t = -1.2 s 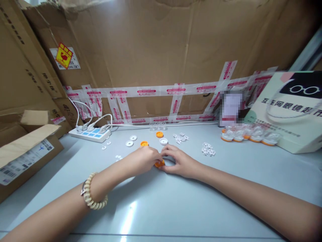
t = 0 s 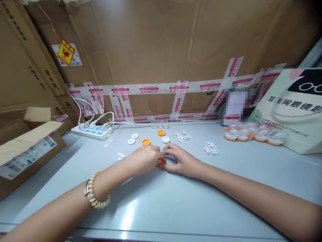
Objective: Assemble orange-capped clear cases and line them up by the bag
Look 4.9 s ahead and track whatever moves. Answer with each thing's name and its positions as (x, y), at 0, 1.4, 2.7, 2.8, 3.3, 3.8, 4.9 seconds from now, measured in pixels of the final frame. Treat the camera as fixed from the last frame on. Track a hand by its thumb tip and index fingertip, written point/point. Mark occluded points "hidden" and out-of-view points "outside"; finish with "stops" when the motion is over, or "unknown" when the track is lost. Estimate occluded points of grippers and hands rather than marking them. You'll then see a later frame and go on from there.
left hand: (158, 160)/(160, 165) (158, 161)/(157, 164) (117, 152)/(120, 154) (118, 151)/(120, 155) (123, 148)/(124, 151) (159, 160)/(156, 162) (131, 145)/(133, 146)

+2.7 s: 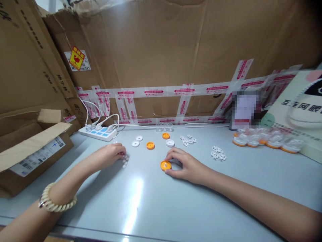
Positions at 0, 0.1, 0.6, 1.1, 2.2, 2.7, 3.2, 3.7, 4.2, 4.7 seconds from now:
left hand: (122, 154)/(124, 157) (122, 154)/(125, 157) (128, 151)/(128, 154) (163, 164)/(160, 167) (136, 148)/(137, 149) (128, 159)/(128, 159) (127, 157)/(129, 157) (126, 152)/(128, 152) (123, 154)/(125, 155) (163, 156)/(165, 158)
right hand: (167, 171)/(166, 166) (168, 171)/(166, 166) (168, 171)/(166, 166) (167, 170)/(166, 165) (166, 173)/(166, 165) (165, 178)/(165, 160) (166, 175)/(165, 160) (166, 174)/(165, 161) (167, 168)/(167, 158) (172, 161)/(165, 156)

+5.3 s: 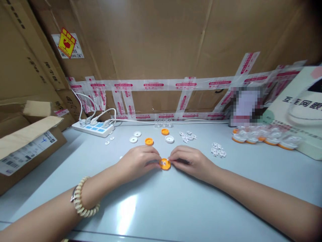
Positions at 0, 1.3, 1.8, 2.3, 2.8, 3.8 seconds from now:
left hand: (160, 166)/(163, 164) (162, 168)/(164, 168) (162, 168)/(163, 168) (157, 154)/(157, 154) (153, 145)/(156, 143) (163, 140)/(163, 134)
right hand: (173, 161)/(169, 164) (173, 166)/(168, 168) (173, 168)/(168, 169) (177, 156)/(173, 157) (170, 174)/(167, 157) (168, 174)/(168, 161)

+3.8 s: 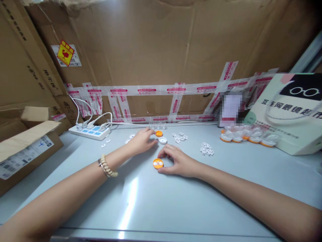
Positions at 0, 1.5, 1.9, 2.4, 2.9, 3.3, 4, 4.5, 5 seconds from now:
white round plastic housing: (163, 140) (156, 160) (158, 160) (160, 163) (160, 163) (160, 162) (158, 154) (162, 157) (162, 160)
left hand: (156, 141)/(156, 136) (154, 164)/(160, 159) (154, 164)/(162, 160) (157, 165)/(165, 164) (158, 166)/(164, 167) (158, 169)/(164, 167) (157, 160)/(162, 157) (161, 164)/(166, 160) (163, 169)/(166, 156)
right hand: (159, 171)/(159, 160) (160, 170)/(161, 163) (160, 170)/(162, 162) (160, 170)/(159, 162) (162, 171)/(160, 164) (163, 167)/(159, 162) (166, 155)/(162, 149) (167, 158)/(163, 152) (167, 157)/(163, 152)

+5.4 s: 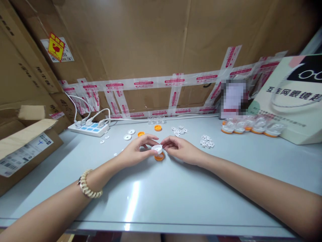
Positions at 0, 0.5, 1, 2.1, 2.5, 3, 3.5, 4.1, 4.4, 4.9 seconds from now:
orange round cap: (159, 157) (159, 155) (159, 155) (160, 159) (162, 158) (162, 156) (160, 153) (159, 146) (156, 144) (153, 141)
white round plastic housing: (157, 149) (153, 147) (154, 150) (159, 155) (161, 154) (161, 152) (158, 149) (156, 144) (153, 140) (149, 138)
left hand: (157, 151)/(159, 140) (152, 149)/(157, 141) (152, 153)/(159, 146) (160, 159)/(162, 158) (160, 161)/(165, 157) (161, 158)/(165, 156) (160, 154)/(161, 152) (159, 149)/(159, 150) (155, 143)/(156, 144) (151, 140)/(154, 141)
right hand: (166, 152)/(161, 146) (159, 159)/(158, 154) (160, 159)/(155, 153) (164, 158)/(161, 152) (166, 155)/(162, 148) (165, 150)/(162, 146) (168, 150)/(165, 143) (158, 154)/(158, 153) (157, 154)/(155, 152) (157, 150)/(161, 149)

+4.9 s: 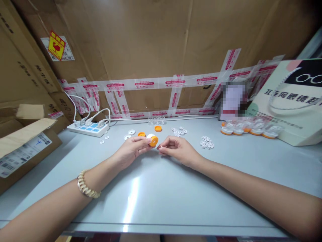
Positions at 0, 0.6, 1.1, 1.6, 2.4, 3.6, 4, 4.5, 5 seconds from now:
orange round cap: (154, 142) (156, 142) (160, 147) (158, 148) (162, 150) (161, 152) (160, 150) (158, 154) (156, 154)
white round plastic housing: (150, 138) (153, 140) (157, 143) (155, 142) (146, 150) stops
left hand: (152, 141)/(154, 141) (154, 143)/(156, 143) (157, 151)/(160, 147) (156, 146)/(160, 143) (151, 157)/(153, 142) (156, 153)/(161, 153) (156, 154)/(162, 154) (159, 153)/(160, 153) (157, 155)/(157, 156)
right hand: (158, 151)/(162, 150) (158, 148)/(163, 141) (159, 148)/(161, 140) (161, 146)/(158, 140) (162, 149)/(162, 142) (160, 152)/(162, 144) (161, 151)/(161, 143) (157, 154)/(158, 146) (155, 161)/(157, 149)

